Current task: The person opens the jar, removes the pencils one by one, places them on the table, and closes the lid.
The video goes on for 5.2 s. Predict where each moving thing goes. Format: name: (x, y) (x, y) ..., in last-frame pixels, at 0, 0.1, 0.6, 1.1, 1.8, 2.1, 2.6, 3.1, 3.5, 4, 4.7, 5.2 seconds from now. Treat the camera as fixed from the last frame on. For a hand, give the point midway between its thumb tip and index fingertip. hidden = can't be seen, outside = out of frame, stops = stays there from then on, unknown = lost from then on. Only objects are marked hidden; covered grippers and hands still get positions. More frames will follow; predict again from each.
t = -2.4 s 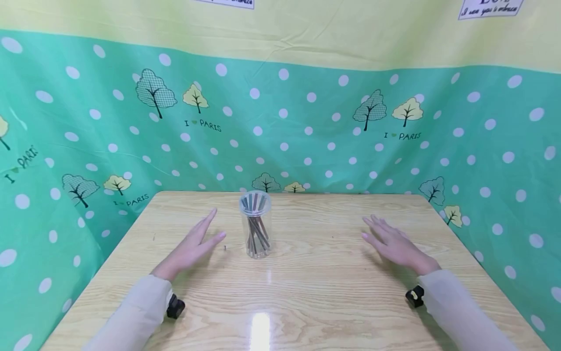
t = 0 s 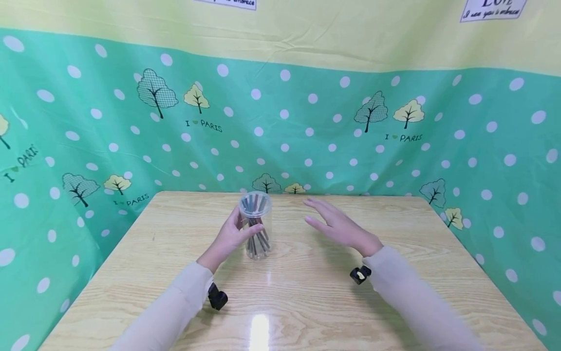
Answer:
right hand: (302, 210) (298, 207) (273, 203) (255, 204) (243, 204) stops

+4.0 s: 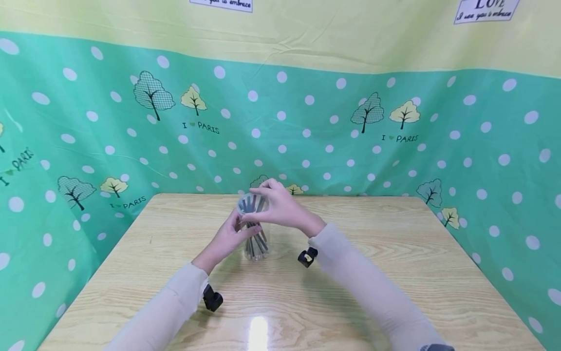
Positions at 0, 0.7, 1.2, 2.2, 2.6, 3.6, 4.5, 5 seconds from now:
right hand: (243, 206) (241, 200) (243, 203) (247, 203) (244, 202) (244, 204) (248, 194) (244, 200)

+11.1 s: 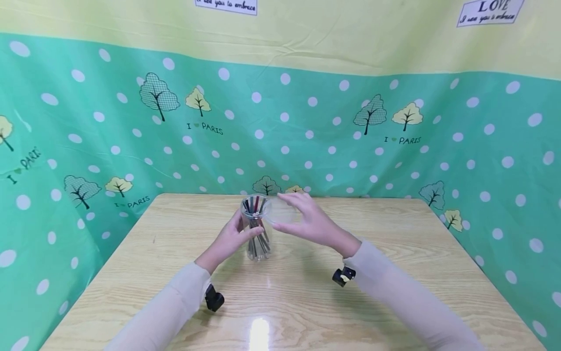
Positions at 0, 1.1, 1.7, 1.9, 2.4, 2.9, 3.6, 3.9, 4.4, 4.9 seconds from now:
clear round plastic jar lid: (280, 213) (286, 255) (283, 273) stops
right hand: (272, 211) (280, 256) (277, 272) (276, 274) (276, 275) (277, 264) (279, 229) (278, 221) (264, 213) (254, 216)

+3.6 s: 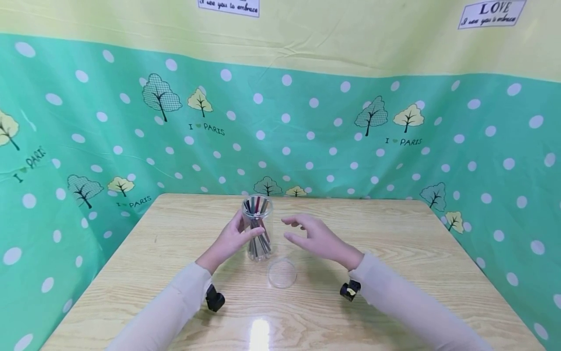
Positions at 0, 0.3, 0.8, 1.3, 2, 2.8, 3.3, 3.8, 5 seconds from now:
red striped pencil: hidden hidden hidden hidden (261, 232) (263, 226) (265, 210) (271, 194) (300, 176)
right hand: (280, 229) (279, 222) (265, 214) (255, 217) (254, 217) (255, 209) (260, 189) (274, 170) (311, 145)

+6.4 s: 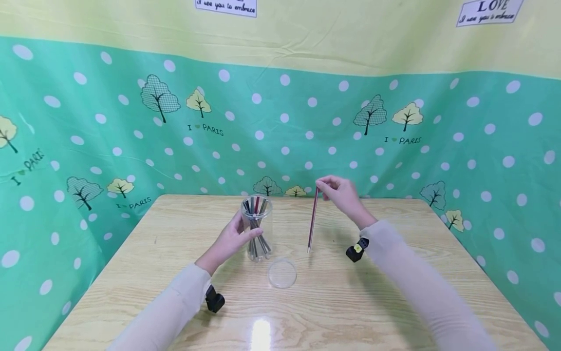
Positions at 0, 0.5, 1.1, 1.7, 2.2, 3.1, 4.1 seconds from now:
red striped pencil: (313, 218) (311, 237) (307, 249) (306, 254) stops
right hand: (313, 183) (309, 202) (303, 217) (301, 225) (300, 228) (300, 228) (301, 209)

